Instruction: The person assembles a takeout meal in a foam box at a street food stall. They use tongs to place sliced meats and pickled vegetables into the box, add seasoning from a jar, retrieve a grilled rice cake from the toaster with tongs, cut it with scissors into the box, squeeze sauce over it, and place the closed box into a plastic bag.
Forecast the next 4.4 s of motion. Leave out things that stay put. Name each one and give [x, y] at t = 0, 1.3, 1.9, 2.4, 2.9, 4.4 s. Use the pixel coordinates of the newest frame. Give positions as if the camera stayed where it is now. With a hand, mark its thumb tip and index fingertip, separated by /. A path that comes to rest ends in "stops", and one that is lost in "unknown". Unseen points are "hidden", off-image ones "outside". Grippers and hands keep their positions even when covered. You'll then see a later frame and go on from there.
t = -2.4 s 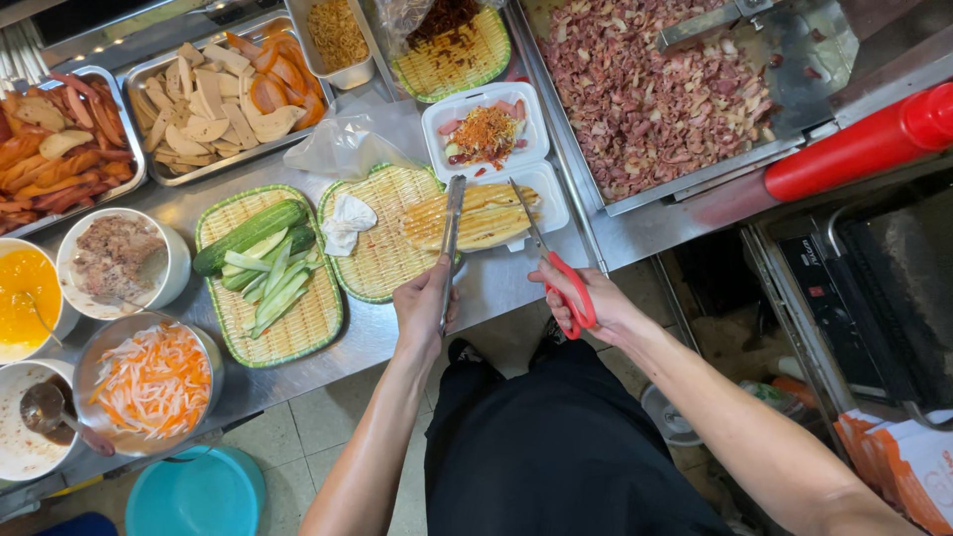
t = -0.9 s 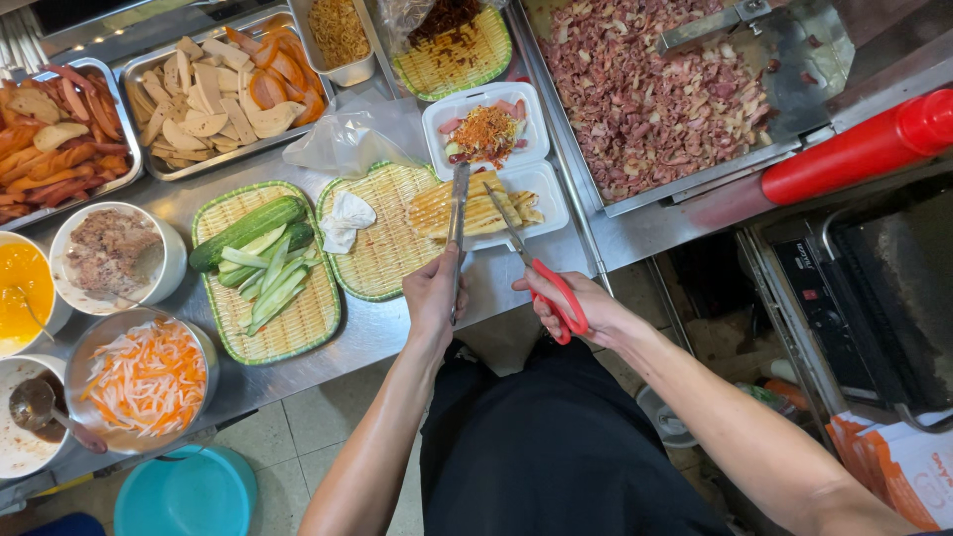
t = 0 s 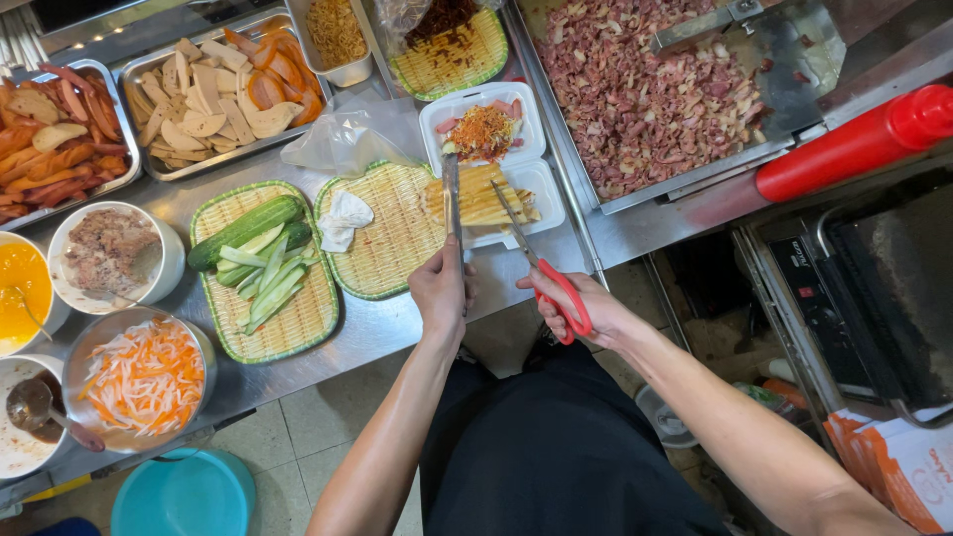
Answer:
metal tongs: [454, 226] [456, 211] [451, 203] [423, 198] [463, 224] [474, 242]
red-handled scissors: [535, 261] [564, 252] [550, 243] [570, 266] [546, 258] [526, 252]
grilled rice cake: [474, 197] [478, 203] [489, 200] [457, 180] [490, 194] [501, 211]
left hand: [450, 237]/[471, 254] [437, 229]/[440, 265] [435, 217]/[441, 254] [416, 210]/[434, 240] [458, 233]/[479, 254] [471, 250]/[489, 264]
right hand: [536, 272]/[519, 287] [573, 272]/[557, 278] [556, 260]/[544, 271] [572, 288]/[557, 290] [542, 269]/[527, 283] [525, 259]/[511, 277]

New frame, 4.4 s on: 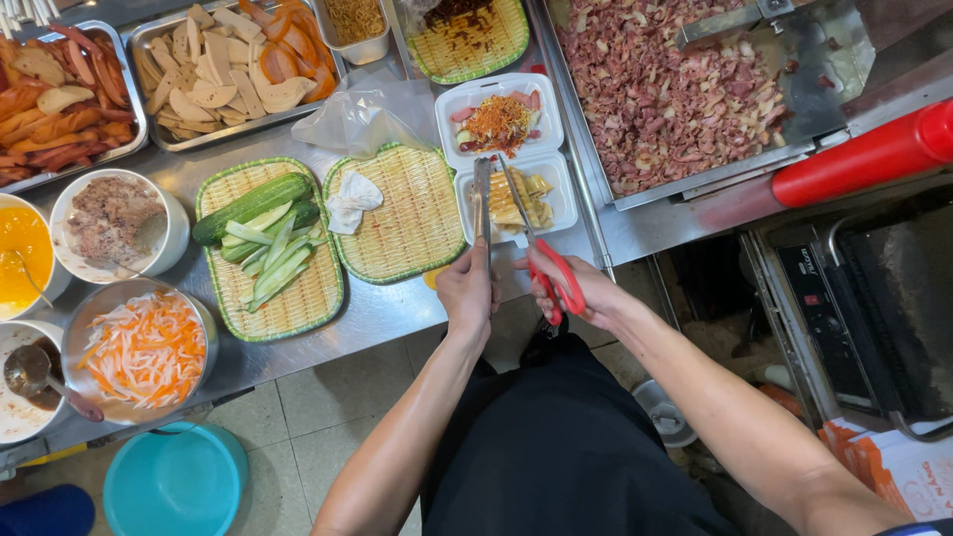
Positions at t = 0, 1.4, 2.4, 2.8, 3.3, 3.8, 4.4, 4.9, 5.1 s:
metal tongs: [482, 231] [499, 252] [443, 245] [433, 240] [460, 253] [454, 237] [469, 239] [440, 252] [436, 248]
red-handled scissors: [535, 244] [562, 237] [545, 248] [560, 243] [606, 282] [600, 263] [610, 244] [572, 250] [560, 239]
left hand: [479, 239]/[496, 254] [484, 270]/[495, 287] [430, 258]/[429, 290] [424, 253]/[422, 269] [454, 270]/[446, 271] [453, 261]/[444, 264] [458, 268]/[448, 266] [432, 282]/[415, 283] [432, 277]/[418, 280]
right hand: [534, 251]/[518, 269] [561, 248]/[543, 265] [545, 262]/[538, 277] [554, 265]/[557, 276] [604, 319]/[627, 281] [594, 301]/[634, 264] [613, 284]/[642, 245] [579, 274]/[583, 224] [572, 265]/[577, 227]

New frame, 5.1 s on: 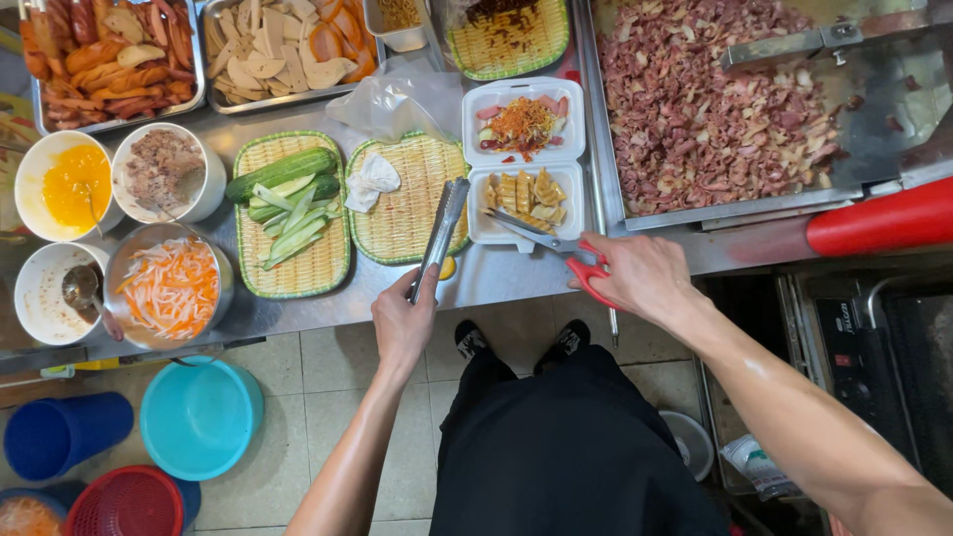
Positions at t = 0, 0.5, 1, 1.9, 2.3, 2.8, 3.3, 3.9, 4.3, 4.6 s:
metal tongs: [438, 238] [462, 213] [644, 144] [672, 145] stops
red-handled scissors: [563, 249] [585, 243] [673, 142] stops
red squeeze bottle: [893, 217] [893, 217] [893, 217] [785, 193] [577, 180] [585, 187] [635, 175] [596, 171] [658, 211] [703, 219]
left hand: [434, 266]/[423, 266] [456, 246]/[447, 245] [639, 179]/[616, 174] [472, 214]/[471, 209] [443, 242]/[446, 233] [447, 246]/[450, 239] [452, 243]/[456, 236] [453, 246]/[460, 240] [548, 251]/[556, 248] [733, 263]/[714, 211]
right hand: [573, 277]/[588, 240] [586, 282]/[611, 242] [669, 173]/[711, 143] [855, 202]/[803, 185] [605, 194]/[642, 150] [615, 202]/[650, 163] [660, 189]/[698, 157] [630, 185]/[669, 150] [723, 210]/[708, 193] [746, 264]/[692, 245]

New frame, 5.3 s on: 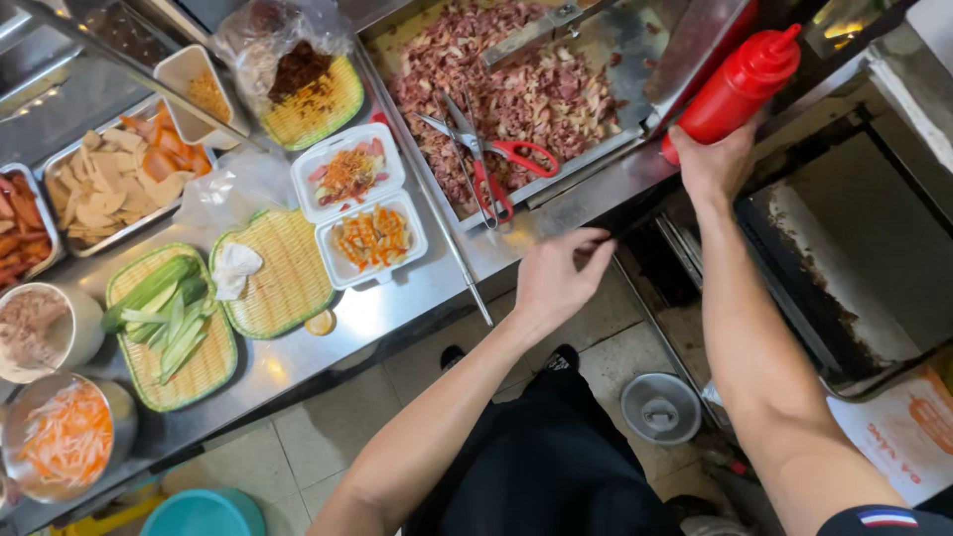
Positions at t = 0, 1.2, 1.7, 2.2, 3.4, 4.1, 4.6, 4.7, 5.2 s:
red squeeze bottle: [730, 95] [715, 110] stops
red squeeze bottle: hidden outside hidden [633, 311] [406, 188] [420, 152] [440, 151] [447, 157] [477, 158]
left hand: [610, 250]/[603, 238] outside outside [685, 348]/[641, 280] [325, 314]/[328, 300] [319, 305]/[323, 294] [331, 301]/[334, 288] stops
right hand: [671, 126]/[740, 93] outside unknown

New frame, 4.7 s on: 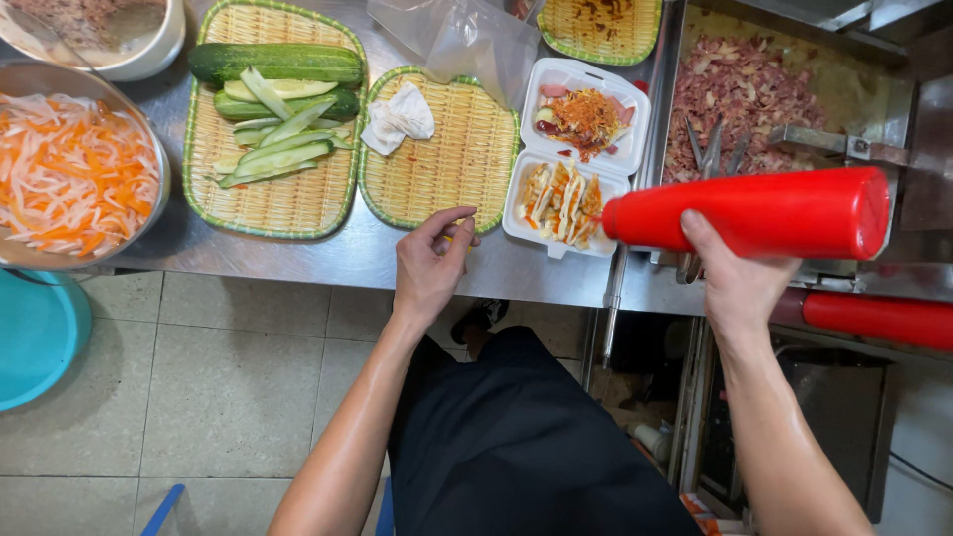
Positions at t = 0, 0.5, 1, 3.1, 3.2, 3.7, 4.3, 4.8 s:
grilled rice cake: [560, 203] [560, 203] [560, 203] [560, 203] [560, 203] [540, 213] [526, 202] [549, 172]
white foam takeout box: [575, 159] [575, 159] [575, 159] [575, 159] [575, 159] [560, 180] [571, 170] [606, 163]
red squeeze bottle: [744, 213] [744, 225] [705, 270] hidden hidden hidden hidden hidden
left hand: [471, 226]/[475, 212] [480, 232]/[483, 217] [701, 325]/[684, 251] [546, 218]/[546, 220] [546, 215]/[547, 217] [504, 237]/[510, 236] [462, 221]/[473, 218] [485, 152]/[523, 122]
right hand: [695, 208]/[751, 182] [705, 215]/[752, 198] [759, 289]/[707, 246] unknown

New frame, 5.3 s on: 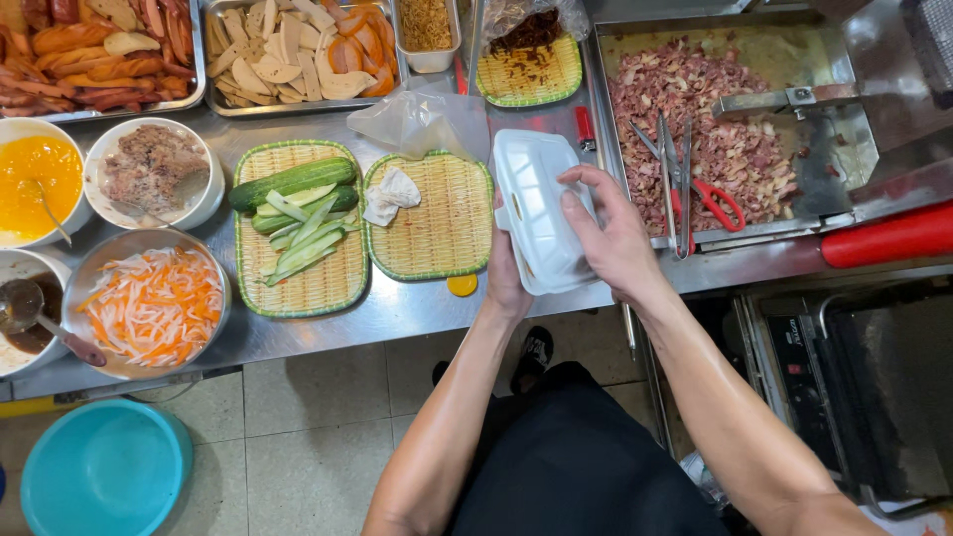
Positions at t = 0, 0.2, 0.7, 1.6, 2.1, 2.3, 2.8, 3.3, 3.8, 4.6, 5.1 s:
white foam takeout box: [543, 208] [538, 220] [560, 214] stops
clear plastic bag: [421, 122] [421, 122] [421, 122] [430, 208] [468, 223] [505, 243] [546, 227] [466, 218] [482, 196] [431, 167] [442, 183]
left hand: [497, 206]/[525, 179] [512, 214]/[536, 196] [457, 172]/[446, 163] [393, 194]/[379, 186] [324, 234]/[438, 201] [386, 220]/[486, 193] [490, 222]/[496, 229] [484, 209]/[501, 199] [471, 200]/[461, 199] [274, 187]/[287, 196] [347, 216]/[329, 204]
right hand: [560, 198]/[559, 175] [548, 225]/[561, 194] [556, 216]/[590, 173] [435, 172]/[432, 156] [495, 132]/[464, 113] [543, 168]/[527, 116] [591, 211]/[593, 144] [484, 236]/[491, 218] [499, 202]/[505, 190] [562, 137]/[570, 127] [509, 128]/[513, 87]

